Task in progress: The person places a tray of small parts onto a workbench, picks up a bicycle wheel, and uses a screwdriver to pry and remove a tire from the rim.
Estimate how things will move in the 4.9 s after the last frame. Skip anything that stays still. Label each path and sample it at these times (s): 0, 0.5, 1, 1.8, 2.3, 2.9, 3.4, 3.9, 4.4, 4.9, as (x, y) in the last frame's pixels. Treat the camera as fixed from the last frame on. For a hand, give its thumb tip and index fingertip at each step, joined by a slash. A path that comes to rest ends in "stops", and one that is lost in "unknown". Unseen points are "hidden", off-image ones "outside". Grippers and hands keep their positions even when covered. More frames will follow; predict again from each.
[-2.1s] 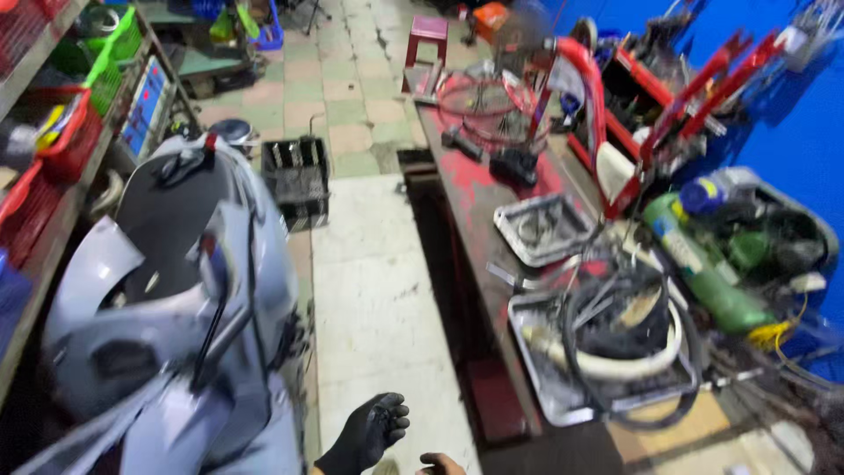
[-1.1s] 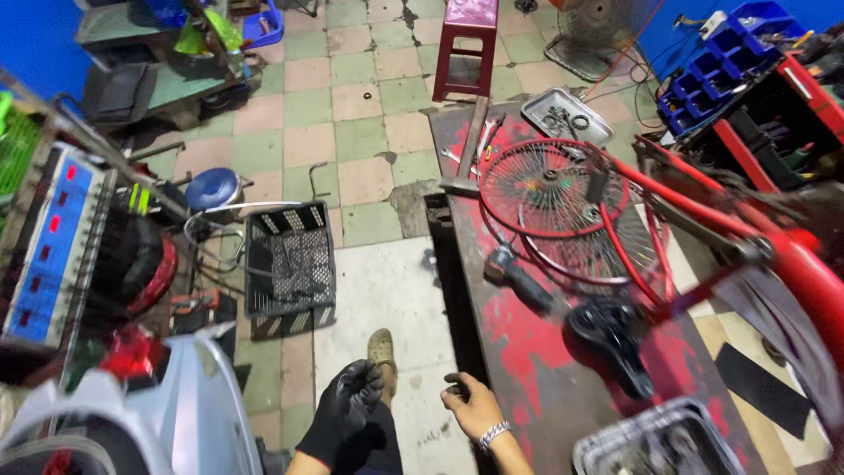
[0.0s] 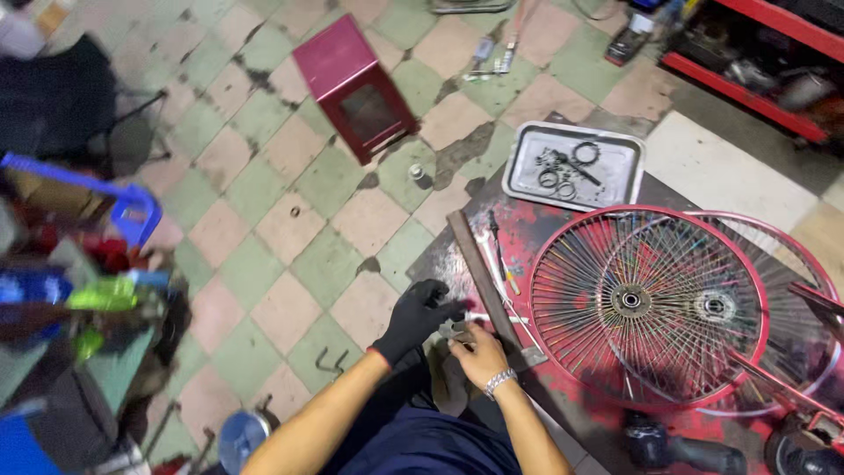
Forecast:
steel tray with sprocket and rings: (574, 168) (574, 168) (574, 168) (547, 176) (544, 172) (526, 207) (533, 376) outside outside outside
dark metal axle rod: (496, 240) (504, 243) (513, 247) outside stops
left hand: (450, 302)/(444, 288) (503, 245)/(503, 241) (493, 230)/(512, 224) (510, 145)/(505, 150) (494, 146)/(494, 148) (463, 159)/(462, 167) (479, 306)/(471, 309) (553, 422)/(562, 424) outside outside
right hand: (454, 342)/(460, 327) (447, 360)/(464, 359) (449, 312)/(462, 316) (429, 218)/(445, 235) (442, 212)/(450, 225) (449, 249)/(471, 257) (442, 390)/(466, 404) outside outside outside

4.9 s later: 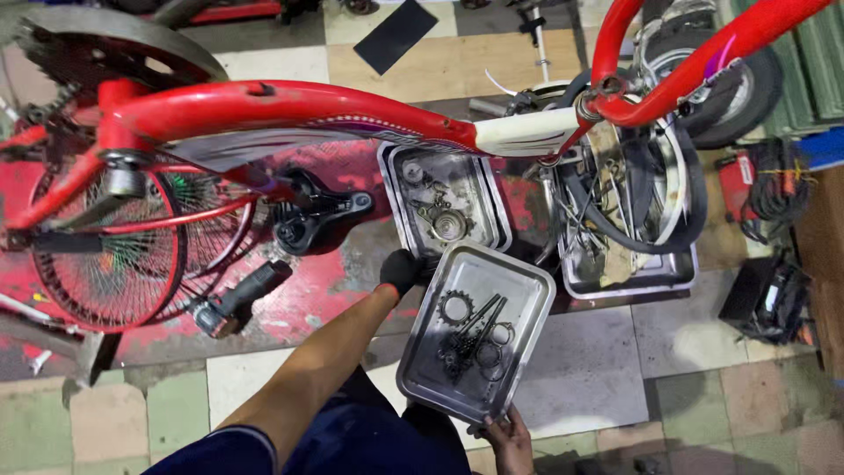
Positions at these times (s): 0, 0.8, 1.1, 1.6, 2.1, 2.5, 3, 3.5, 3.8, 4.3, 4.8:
steel tray with sprocket and rings: (475, 334) (475, 266) (476, 261) (457, 270) (492, 308) (488, 316) (480, 324) (479, 326) (477, 324) (473, 325) (406, 315)
grimy steel parts tray: (442, 198) (439, 184) (440, 189) (463, 349) (412, 291) (385, 302) (380, 308) stops
round metal band brake: (447, 223) (447, 223) (447, 223) (447, 223) (447, 223) (447, 223) (447, 223) (447, 223) (377, 336) (367, 295) (309, 319)
left hand: (425, 258)/(415, 265) (412, 256)/(408, 251) (415, 264)/(416, 259) (405, 338)/(411, 318) (388, 351)/(387, 335) (357, 360)/(358, 347) (356, 359)/(345, 352) (355, 336)/(337, 335) (365, 335)/(359, 335) (355, 291)/(353, 286) (298, 324)/(304, 325)
right hand: (486, 420)/(497, 397) (514, 335)/(511, 318) (513, 328)/(510, 314) (494, 341)/(498, 317) (533, 387)/(535, 360) (524, 390)/(527, 367) (518, 397)/(518, 373) (518, 400)/(516, 377) (516, 398)/(516, 376) (511, 397)/(512, 373) (452, 377)/(447, 356)

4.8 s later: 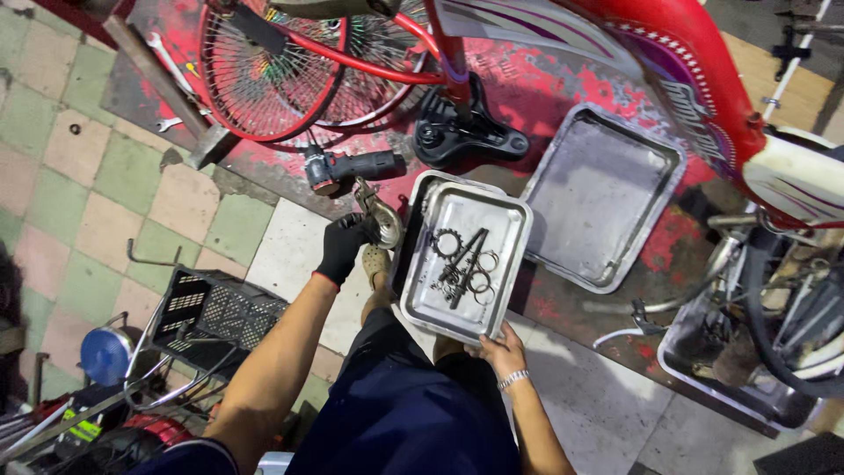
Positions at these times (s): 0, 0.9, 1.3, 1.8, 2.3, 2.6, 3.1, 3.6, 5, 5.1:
steel tray with sprocket and rings: (466, 263) (437, 236) (436, 236) (446, 239) (494, 296) (562, 346) (605, 357) (577, 257) (413, 136) hidden
large empty steel tray: (603, 198) (603, 198) (603, 198) (603, 198) (603, 198) (637, 199) (620, 213) (434, 268) outside outside
round metal band brake: (381, 219) (429, 205) (401, 224) (453, 267) (619, 392) (619, 392) (619, 392) (619, 392) hidden hidden
left hand: (368, 221)/(373, 224) (424, 212)/(421, 216) (392, 233)/(390, 230) (438, 266)/(436, 258) (407, 247)/(408, 248) (527, 233)/(522, 244) (537, 213)/(521, 223) (378, 244)/(365, 235) (71, 233)/(91, 244) (60, 222)/(83, 231)
right hand: (481, 339)/(485, 319) (452, 317)/(478, 297) (456, 310)/(472, 299) (457, 308)/(462, 299) (492, 367)/(493, 359) (533, 423)/(538, 414) (554, 428)/(560, 415) (544, 327)/(546, 325) (197, 214)/(204, 218) (160, 196)/(168, 202)

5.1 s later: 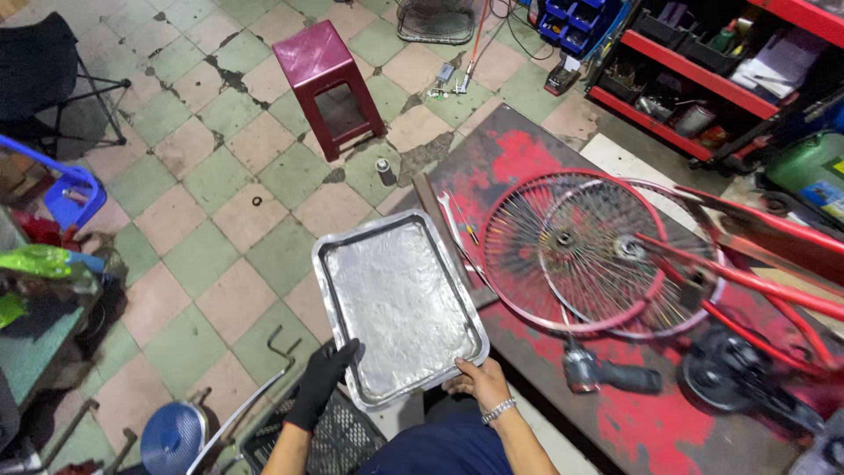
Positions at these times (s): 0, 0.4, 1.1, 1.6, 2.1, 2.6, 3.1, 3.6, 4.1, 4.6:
large empty steel tray: (398, 307) (352, 198) (390, 119) (482, 85) (576, 128) (618, 156) (669, 105) stops
red spoked bicycle wheel: (572, 249) (572, 249) (572, 249) (572, 249) (572, 249) (572, 249) (572, 249) (572, 249) (581, 118) (523, 70)
left hand: (352, 346)/(355, 355) (323, 250)/(323, 266) (347, 118)/(344, 134) (441, 70)/(435, 82) (546, 67)/(549, 74) (591, 82)/(589, 95) (579, 93)/(575, 103) (576, 153)/(582, 159) (566, 69)/(578, 76) outside/(526, 23)
right hand: (458, 361)/(454, 364) (398, 253)/(398, 259) (407, 174)/(397, 182) (479, 148)/(467, 148) (547, 162)/(545, 169) (574, 168)/(575, 180) (598, 121)/(609, 131) (536, 104)/(538, 114) (494, 90)/(492, 106) (504, 36)/(504, 65)

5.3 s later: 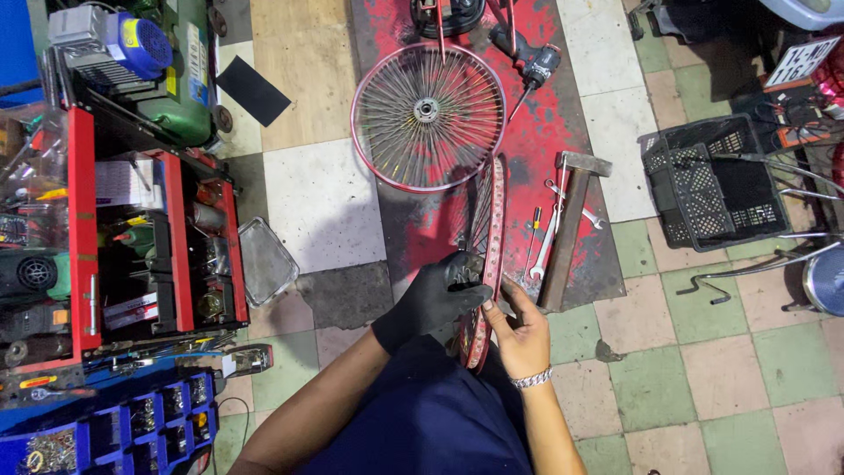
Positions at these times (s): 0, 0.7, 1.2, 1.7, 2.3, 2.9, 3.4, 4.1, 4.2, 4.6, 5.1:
red spoked bicycle wheel: (480, 264) (483, 263) (483, 266) (484, 267) (489, 245) (480, 242) (455, 269) stops
yellow-handled screwdriver: (533, 231) (533, 231) (533, 231) (533, 231) (532, 239) (556, 231) (573, 333) (566, 334) (554, 321) (513, 275) (547, 273)
left hand: (485, 296)/(485, 272) (488, 293)/(484, 265) (489, 294)/(482, 273) (490, 294)/(483, 273) (487, 270)/(478, 252) (475, 280)/(468, 247) (467, 291)/(463, 267) (467, 294)/(467, 267) (467, 294)/(466, 266) (470, 298)/(470, 268) (471, 302)/(467, 273)
right hand: (487, 304)/(501, 279) (489, 300)/(501, 276) (489, 301)/(503, 277) (490, 301)/(504, 275) (532, 256)/(541, 243) (558, 227)/(574, 218) (584, 335)/(604, 338) (556, 325)/(576, 322) (543, 308)/(557, 299) (490, 251)/(489, 230) (514, 241)/(524, 210)

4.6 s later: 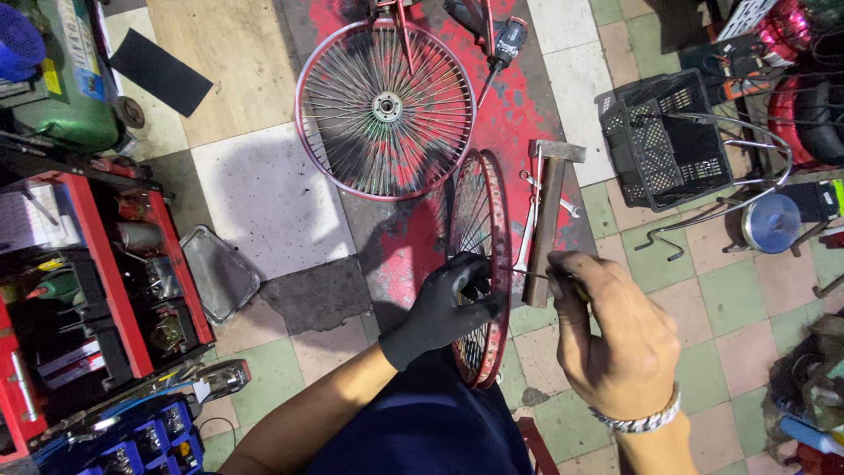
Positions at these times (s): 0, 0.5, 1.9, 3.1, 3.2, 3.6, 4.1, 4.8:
red spoked bicycle wheel: (479, 269) (476, 268) (392, 311) (246, 395) (242, 398) (268, 389) (454, 348) (440, 301)
yellow-handled screwdriver: (554, 278) (583, 267) hidden hidden hidden (501, 245) stops
thin dark pick tool: hidden hidden hidden hidden hidden outside (292, 383) (467, 260)
left hand: (498, 303)/(491, 269) (500, 308)/(489, 275) (378, 348)/(378, 333) (33, 436)/(35, 440) (23, 440)/(20, 449) outside (257, 374)/(262, 372) (478, 251)/(500, 238)
right hand: (560, 276)/(566, 256) (582, 258)/(597, 222) (420, 327)/(419, 288) (281, 415)/(268, 376) (273, 417)/(262, 378) (301, 409)/(302, 370) (455, 356)/(486, 331) (414, 300)/(466, 297)

